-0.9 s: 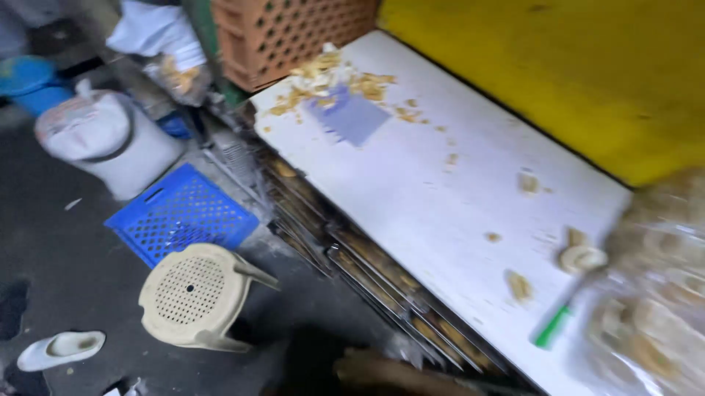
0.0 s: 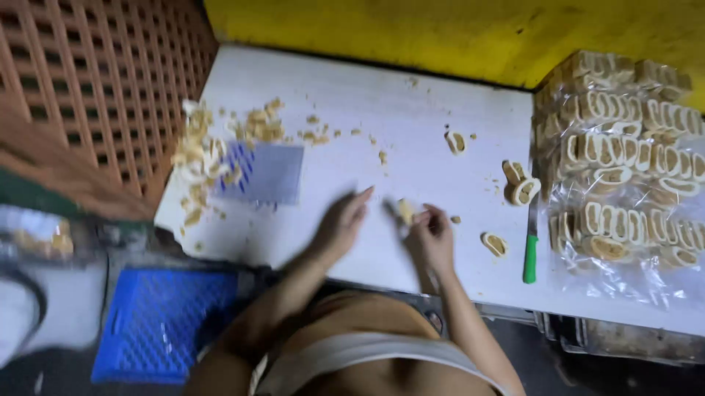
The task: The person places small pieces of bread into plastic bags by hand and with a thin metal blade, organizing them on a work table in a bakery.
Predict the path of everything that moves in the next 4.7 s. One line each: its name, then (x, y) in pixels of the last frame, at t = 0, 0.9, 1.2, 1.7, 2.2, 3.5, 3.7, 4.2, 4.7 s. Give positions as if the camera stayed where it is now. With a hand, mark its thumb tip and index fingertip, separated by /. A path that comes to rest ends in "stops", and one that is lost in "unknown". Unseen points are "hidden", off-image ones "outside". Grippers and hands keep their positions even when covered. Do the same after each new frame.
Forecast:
clear plastic bag: hidden (314, 175) (441, 243) (430, 273) (393, 255) (362, 174) stops
oval bread slice: (404, 211) (457, 205) (457, 205) (457, 205) (457, 205) (481, 240) (485, 242) hidden hidden
oval bread slice: hidden (491, 192) (492, 198) (492, 198) (492, 198) hidden hidden hidden (446, 244)
oval bread slice: (493, 244) (493, 244) (493, 244) (493, 244) (493, 244) (494, 225) (459, 238) (440, 235) (427, 242)
oval bread slice: (525, 191) (525, 191) (525, 191) (525, 191) (525, 191) (525, 191) (525, 191) (453, 232) (430, 237)
left hand: (363, 204)/(366, 189) (313, 173)/(316, 177) (435, 253)/(424, 241) (436, 246)/(434, 241) (370, 225)/(369, 243) (464, 253)/(460, 211) (462, 248)/(456, 211) (453, 251)/(441, 215) (433, 257)/(425, 221)
right hand: (418, 217)/(423, 206) (477, 201)/(494, 183) (462, 226)/(468, 217) (439, 232)/(434, 234) (436, 221)/(429, 225) (493, 232)/(505, 217) (469, 238)/(470, 228) (484, 241)/(483, 219) (449, 243)/(444, 232)

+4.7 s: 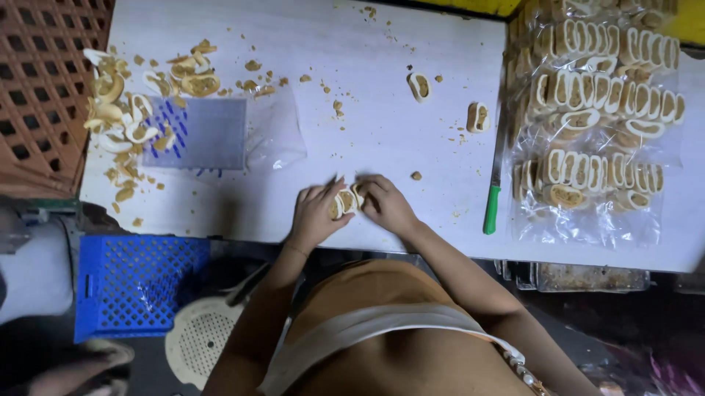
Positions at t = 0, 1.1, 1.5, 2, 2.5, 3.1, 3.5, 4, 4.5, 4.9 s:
clear plastic bag: (274, 130) (274, 130) (274, 130) (279, 138) (327, 154) (333, 132) (325, 144) (354, 163) (340, 169) (333, 168)
oval bread slice: hidden (310, 222) (314, 220) (319, 219) (284, 224) (279, 185) (276, 158) hidden hidden hidden
oval bread slice: (335, 206) (320, 216) (320, 213) (319, 210) (283, 215) (284, 177) (285, 150) hidden hidden hidden
oval bread slice: (346, 201) (352, 204) (338, 197) (342, 189) (311, 197) (317, 163) (321, 140) hidden hidden hidden
oval bread slice: (358, 195) (369, 199) (347, 183) (349, 173) (319, 178) (329, 156) (337, 140) hidden hidden hidden
oval bread slice: (419, 86) (389, 185) (360, 167) (358, 157) (333, 162) (361, 133) (360, 140) hidden hidden hidden
oval bread slice: (477, 117) (477, 117) (477, 117) (477, 117) (477, 117) (477, 117) (477, 117) (477, 117) (420, 122) hidden
left hand: (352, 216)/(343, 179) (310, 223)/(331, 222) (325, 227)/(343, 220) (269, 171)/(269, 165) (298, 191)/(298, 178) (294, 183)/(291, 187) (290, 182)/(280, 176) (311, 164)/(324, 168) (317, 168)/(332, 149) (308, 146)/(318, 147)
right hand: (366, 202)/(362, 191) (382, 193)/(392, 181) (336, 226)/(332, 180) (344, 224)/(336, 181) (308, 231)/(310, 174) (300, 168)/(324, 143) (306, 171)/(309, 151) (381, 167)/(382, 149) (418, 126)/(432, 115) (344, 170)/(355, 156)

